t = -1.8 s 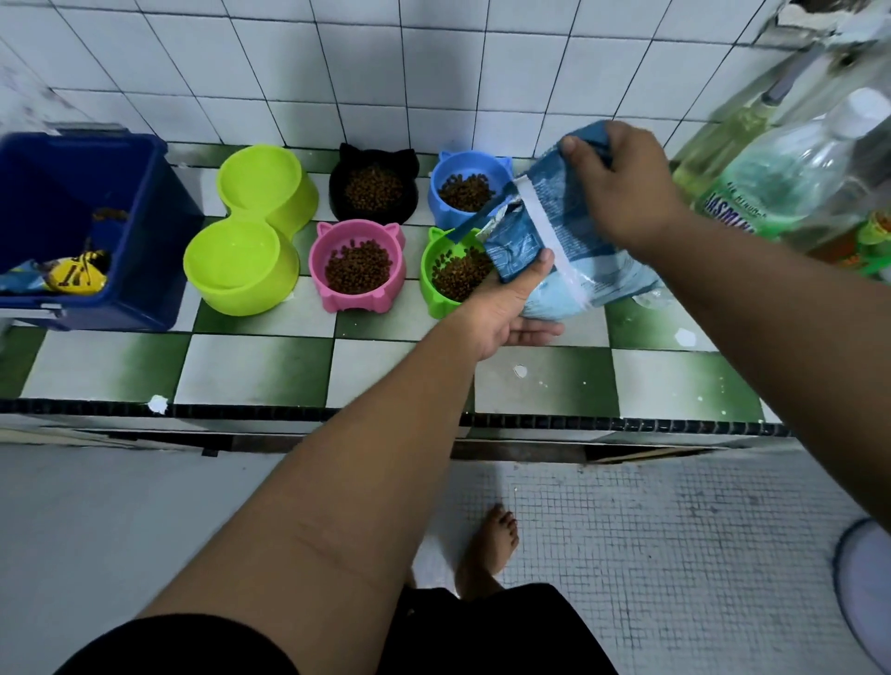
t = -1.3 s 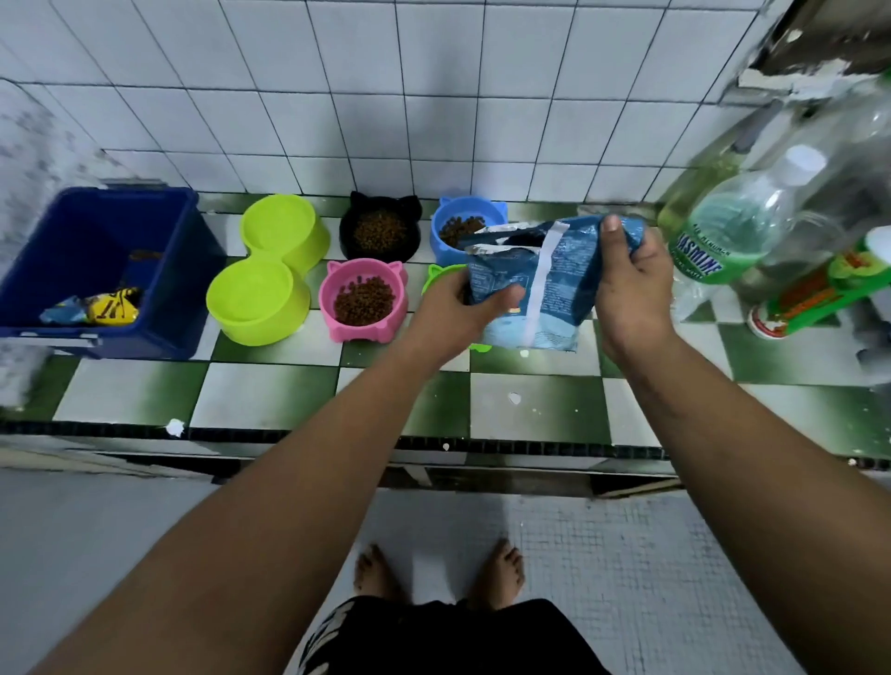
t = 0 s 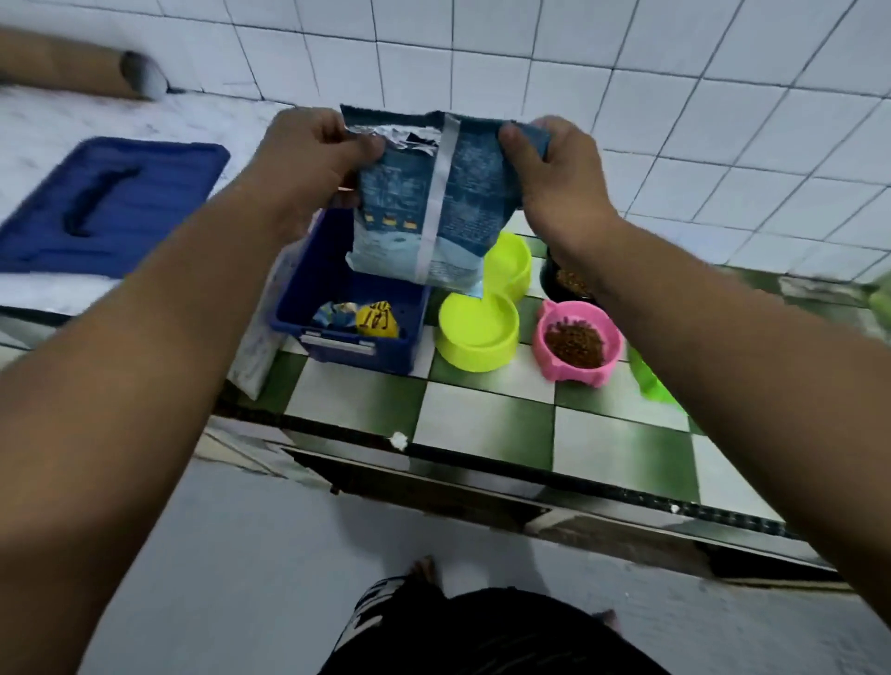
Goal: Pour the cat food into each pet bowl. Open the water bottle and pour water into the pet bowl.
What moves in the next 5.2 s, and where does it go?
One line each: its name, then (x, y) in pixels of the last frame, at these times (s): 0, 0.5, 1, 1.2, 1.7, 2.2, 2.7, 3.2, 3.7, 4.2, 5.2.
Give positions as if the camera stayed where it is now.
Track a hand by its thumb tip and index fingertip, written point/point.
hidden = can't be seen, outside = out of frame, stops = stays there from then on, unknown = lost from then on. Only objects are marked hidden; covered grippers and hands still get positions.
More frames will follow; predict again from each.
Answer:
blue cat food bag: (434, 199) (362, 198) (370, 219) (370, 275) (367, 289) (383, 284) stops
left hand: (380, 145)/(367, 151) (312, 167)/(306, 164) (327, 197)/(317, 190) (329, 283)/(334, 281) (298, 304)/(342, 298) (450, 272)/(462, 229) (739, 340)/(744, 294) outside outside outside outside
right hand: (506, 124)/(516, 156) (392, 145)/(398, 130) (408, 182)/(403, 172) (402, 275)/(390, 269) (402, 319)/(389, 308) (443, 260)/(451, 245) (842, 311)/(845, 306) outside outside outside outside

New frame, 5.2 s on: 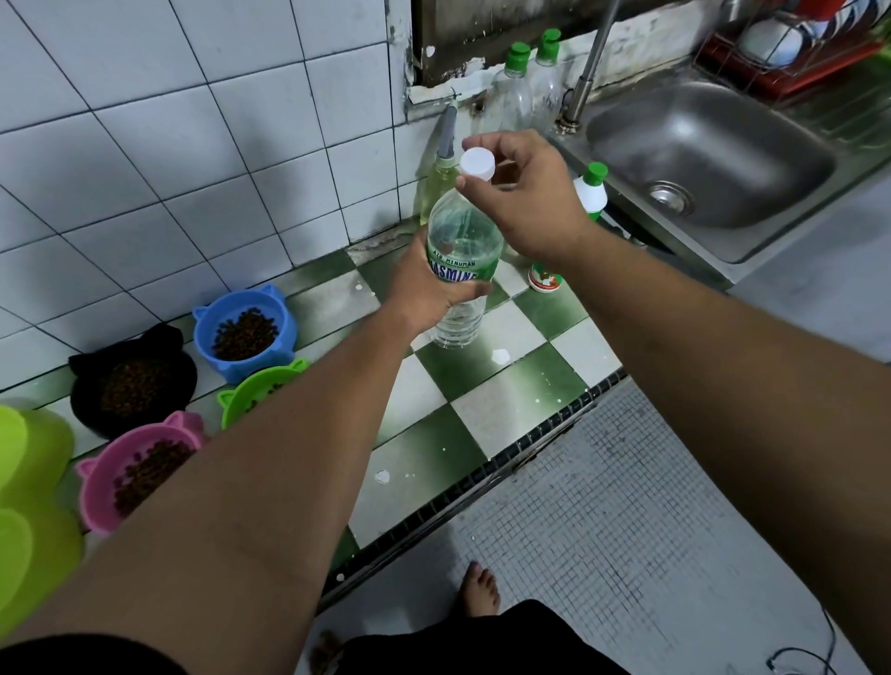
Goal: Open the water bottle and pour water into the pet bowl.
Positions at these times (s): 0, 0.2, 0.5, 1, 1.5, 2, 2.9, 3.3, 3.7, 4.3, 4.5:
clear water bottle with green label: (462, 255) (463, 258) (462, 257) (460, 257) (461, 252) (412, 227) (167, 345) (166, 367) stops
white bottle cap: (477, 164) (502, 162) (525, 302) (500, 362) (504, 355) hidden hidden hidden hidden hidden hidden
left hand: (493, 292)/(452, 233) (493, 292)/(451, 236) (495, 295)/(449, 237) (491, 295)/(446, 241) (496, 285)/(440, 218) (454, 236)/(385, 212) (46, 362)/(43, 377) (27, 389)/(47, 405) (16, 394)/(53, 401) (26, 396)/(61, 410) (28, 392)/(67, 408)
right hand: (459, 180)/(467, 157) (488, 172)/(497, 148) (519, 311)/(525, 298) (505, 374)/(507, 370) (482, 351)/(500, 336) (420, 337)/(460, 280) (227, 406)/(211, 328) (217, 406)/(178, 337) (202, 401)/(151, 334) (202, 400)/(144, 336) (204, 399)/(144, 335)

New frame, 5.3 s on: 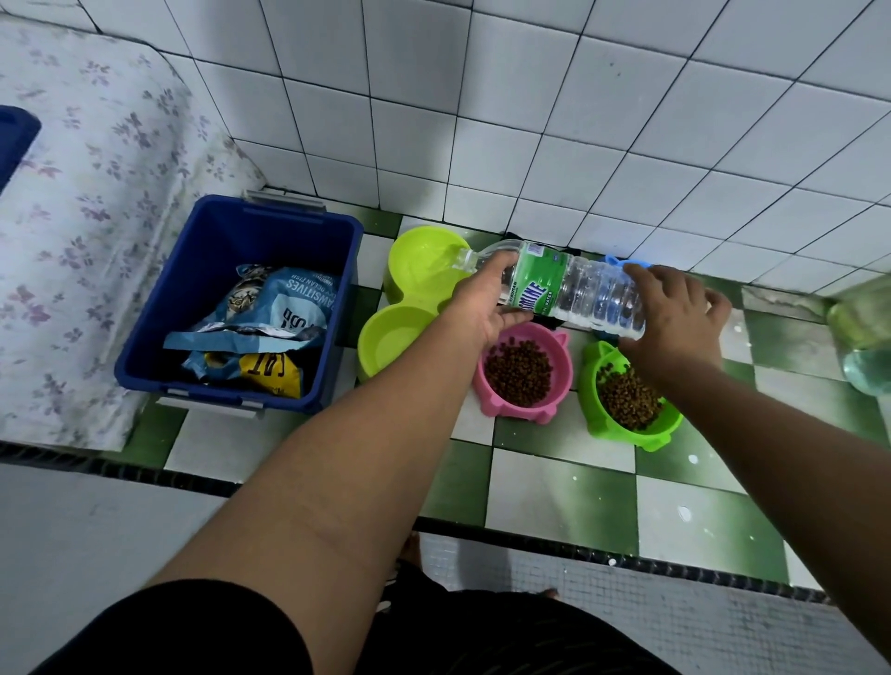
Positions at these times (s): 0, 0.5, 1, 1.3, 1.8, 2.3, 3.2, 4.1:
clear water bottle with green label: (554, 285) (553, 289) (556, 292) (570, 325) (553, 367) (549, 368) (553, 371) (544, 368)
left hand: (524, 260)/(511, 277) (525, 260)/(511, 279) (539, 255)/(491, 260) (552, 299)/(498, 297) (528, 351)/(489, 355) (520, 354)/(501, 361) (520, 357)/(511, 368) (517, 350)/(470, 349)
right hand: (624, 341)/(632, 266) (622, 351)/(634, 275) (603, 364)/(633, 293) (624, 392)/(651, 318) (622, 425)/(637, 354) (626, 423)/(634, 352) (632, 424)/(634, 355) (617, 430)/(627, 359)

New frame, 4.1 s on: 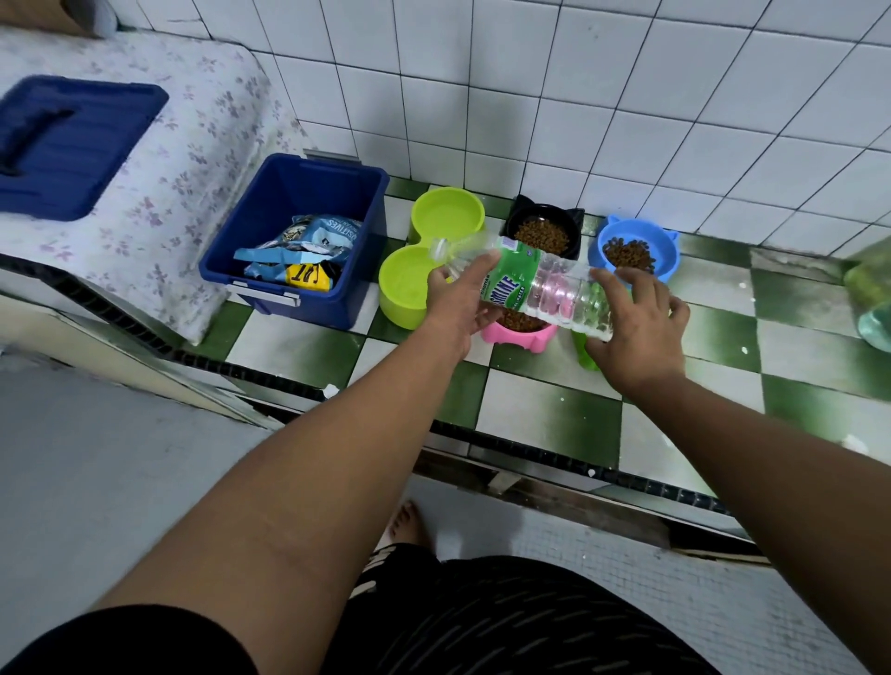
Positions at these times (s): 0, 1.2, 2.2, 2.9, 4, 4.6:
clear water bottle with green label: (526, 281) outside outside outside outside outside
white bottle cap: (853, 445) hidden outside outside outside outside
left hand: (500, 258)/(466, 267) outside outside outside outside outside
right hand: (593, 342)/(599, 273) (842, 373)/outside outside outside outside outside

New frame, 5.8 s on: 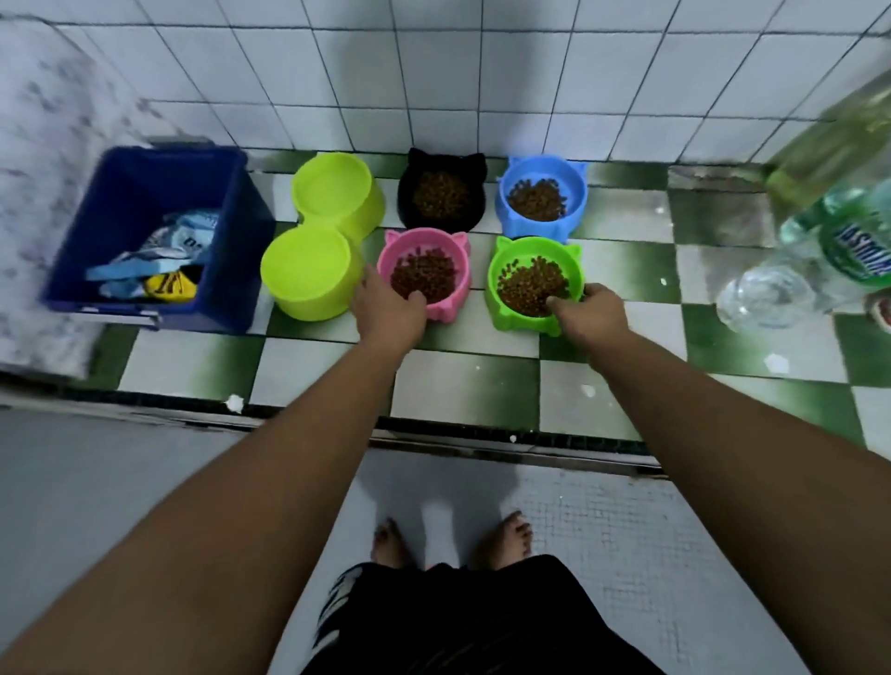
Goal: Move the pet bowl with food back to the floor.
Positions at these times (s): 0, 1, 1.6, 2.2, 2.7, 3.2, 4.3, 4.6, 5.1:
pink cat-ear pet bowl: (425, 273) (433, 292) (380, 358) (150, 522) outside outside outside outside outside
green cat-ear pet bowl: (535, 283) (540, 301) (502, 365) (282, 456) outside outside outside outside outside
left hand: (416, 295)/(374, 271) (394, 300)/(392, 262) (334, 371)/(327, 329) (89, 557)/(74, 525) outside outside outside outside outside
right hand: (540, 297)/(564, 298) (575, 323)/(586, 286) (548, 389)/(558, 342) (338, 449)/(329, 398) outside outside outside outside outside

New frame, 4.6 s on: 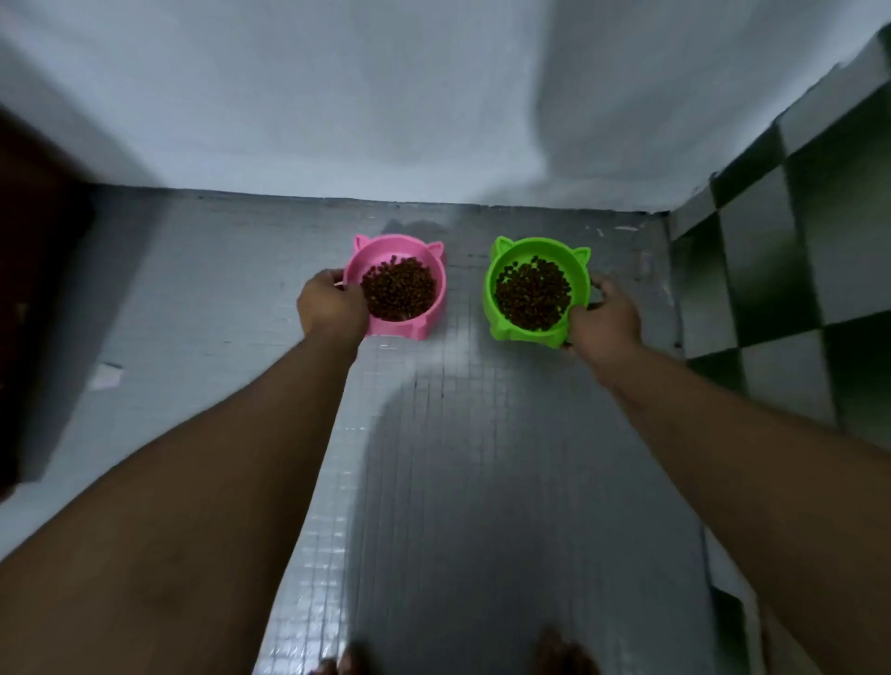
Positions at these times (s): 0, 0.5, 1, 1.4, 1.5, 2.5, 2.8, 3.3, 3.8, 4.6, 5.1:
pink cat-ear pet bowl: (397, 287) (401, 274) (401, 267) (401, 267) (401, 267) (401, 267) (401, 267) hidden hidden hidden hidden
green cat-ear pet bowl: (536, 290) (518, 278) (514, 276) (514, 276) (514, 276) (514, 276) (514, 276) (514, 276) hidden hidden hidden
left hand: (350, 283)/(347, 276) (367, 277)/(371, 280) (396, 289)/(367, 263) unknown
right hand: (574, 315)/(579, 281) (543, 290)/(554, 273) (552, 277)/(570, 269) unknown

